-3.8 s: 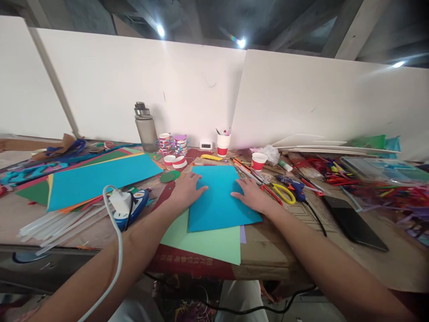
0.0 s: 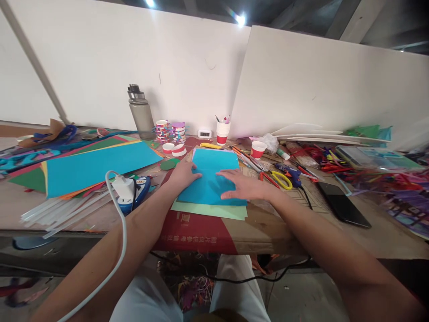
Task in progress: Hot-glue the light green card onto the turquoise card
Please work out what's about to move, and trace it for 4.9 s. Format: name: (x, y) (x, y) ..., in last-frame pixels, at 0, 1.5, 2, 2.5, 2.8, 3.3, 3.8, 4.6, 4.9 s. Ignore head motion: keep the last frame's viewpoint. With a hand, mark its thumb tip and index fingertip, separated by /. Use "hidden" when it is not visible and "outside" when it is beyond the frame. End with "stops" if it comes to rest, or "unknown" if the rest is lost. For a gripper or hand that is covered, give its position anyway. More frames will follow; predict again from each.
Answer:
left hand: (201, 175)/(197, 169) (204, 170)/(198, 164) (201, 174)/(195, 166) (200, 173)/(195, 166) (211, 178)/(211, 169) (216, 187)/(215, 175) (216, 200)/(218, 190) (212, 189)/(212, 187) (214, 189)/(209, 189)
right hand: (220, 198)/(216, 173) (229, 194)/(225, 176) (237, 168)/(240, 169) (236, 166)/(234, 164) (234, 171)/(236, 158) (234, 199)/(229, 189) (234, 197)/(231, 191) (237, 177)/(239, 182) (237, 178)/(239, 180)

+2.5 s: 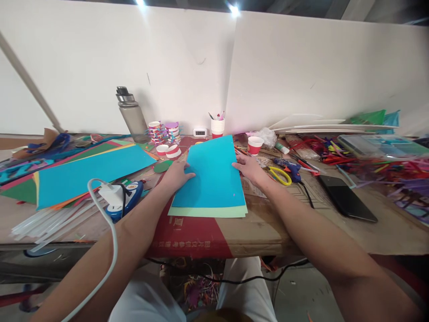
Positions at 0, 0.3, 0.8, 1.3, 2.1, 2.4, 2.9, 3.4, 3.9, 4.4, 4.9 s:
blue hot glue gun: (290, 168) (290, 168) (290, 168) (290, 168) (290, 168) (290, 168) (286, 156) (271, 164) (248, 177) (247, 181) (250, 179)
left hand: (195, 174)/(189, 167) (206, 179)/(205, 169) (211, 187)/(210, 175) (210, 202)/(213, 191) (206, 190)/(207, 188) (208, 190)/(204, 191) stops
right hand: (231, 164)/(229, 163) (230, 169)/(231, 156) (229, 200)/(225, 189) (230, 197)/(227, 191) (233, 176)/(235, 181) (233, 177)/(235, 179) (278, 158)/(281, 159) unknown

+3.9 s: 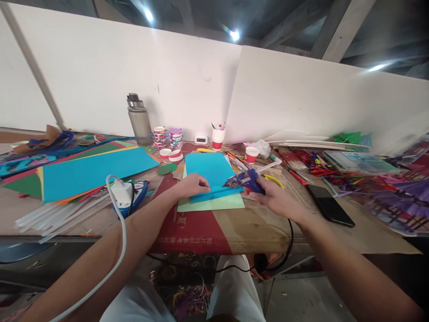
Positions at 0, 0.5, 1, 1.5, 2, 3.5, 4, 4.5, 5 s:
blue hot glue gun: (248, 181) (247, 184) (249, 183) (247, 185) (214, 190) (240, 185) (257, 181) stops
right hand: (249, 193)/(245, 184) (249, 193)/(247, 186) (252, 190)/(252, 187) (249, 191)/(249, 190) (219, 195)/(221, 192) (243, 190)/(244, 190) (260, 187)/(263, 188) (258, 185)/(260, 184) (259, 187)/(262, 185)

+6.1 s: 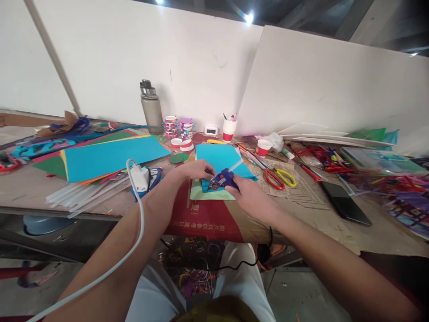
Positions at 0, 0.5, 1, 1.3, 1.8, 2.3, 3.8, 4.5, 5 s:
blue hot glue gun: (224, 180) (246, 178) (225, 179) (220, 180) (246, 179) (235, 178) (273, 175) (266, 173) (238, 178)
right hand: (227, 186)/(229, 186) (249, 184)/(249, 180) (229, 185)/(231, 184) (223, 186)/(225, 184) (249, 185)/(249, 184) (240, 185)/(242, 184) (275, 182)/(278, 184) (270, 179)/(272, 180) (241, 183)/(243, 182)

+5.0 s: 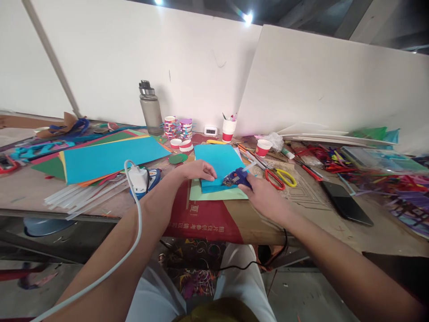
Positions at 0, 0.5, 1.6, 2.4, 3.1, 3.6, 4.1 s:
blue hot glue gun: (238, 178) (217, 182) (249, 180) (270, 174) (271, 176) (308, 168) (296, 166)
right hand: (241, 184)/(242, 182) (223, 188)/(224, 187) (252, 186)/(252, 185) (271, 180)/(273, 181) (275, 182)/(275, 182) (304, 166)/(302, 175) (293, 165)/(298, 168)

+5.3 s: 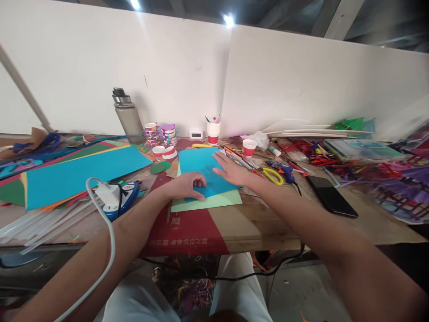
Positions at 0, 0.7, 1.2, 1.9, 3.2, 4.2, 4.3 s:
turquoise card: (206, 173) (205, 172) (205, 172) (205, 172) (206, 175) (218, 155) (219, 151)
right hand: (211, 173)/(210, 158) (214, 183)/(214, 168) (214, 185)/(214, 170) (214, 183)/(214, 170) (217, 195)/(211, 190) (241, 155)/(239, 154) (244, 152)/(243, 151)

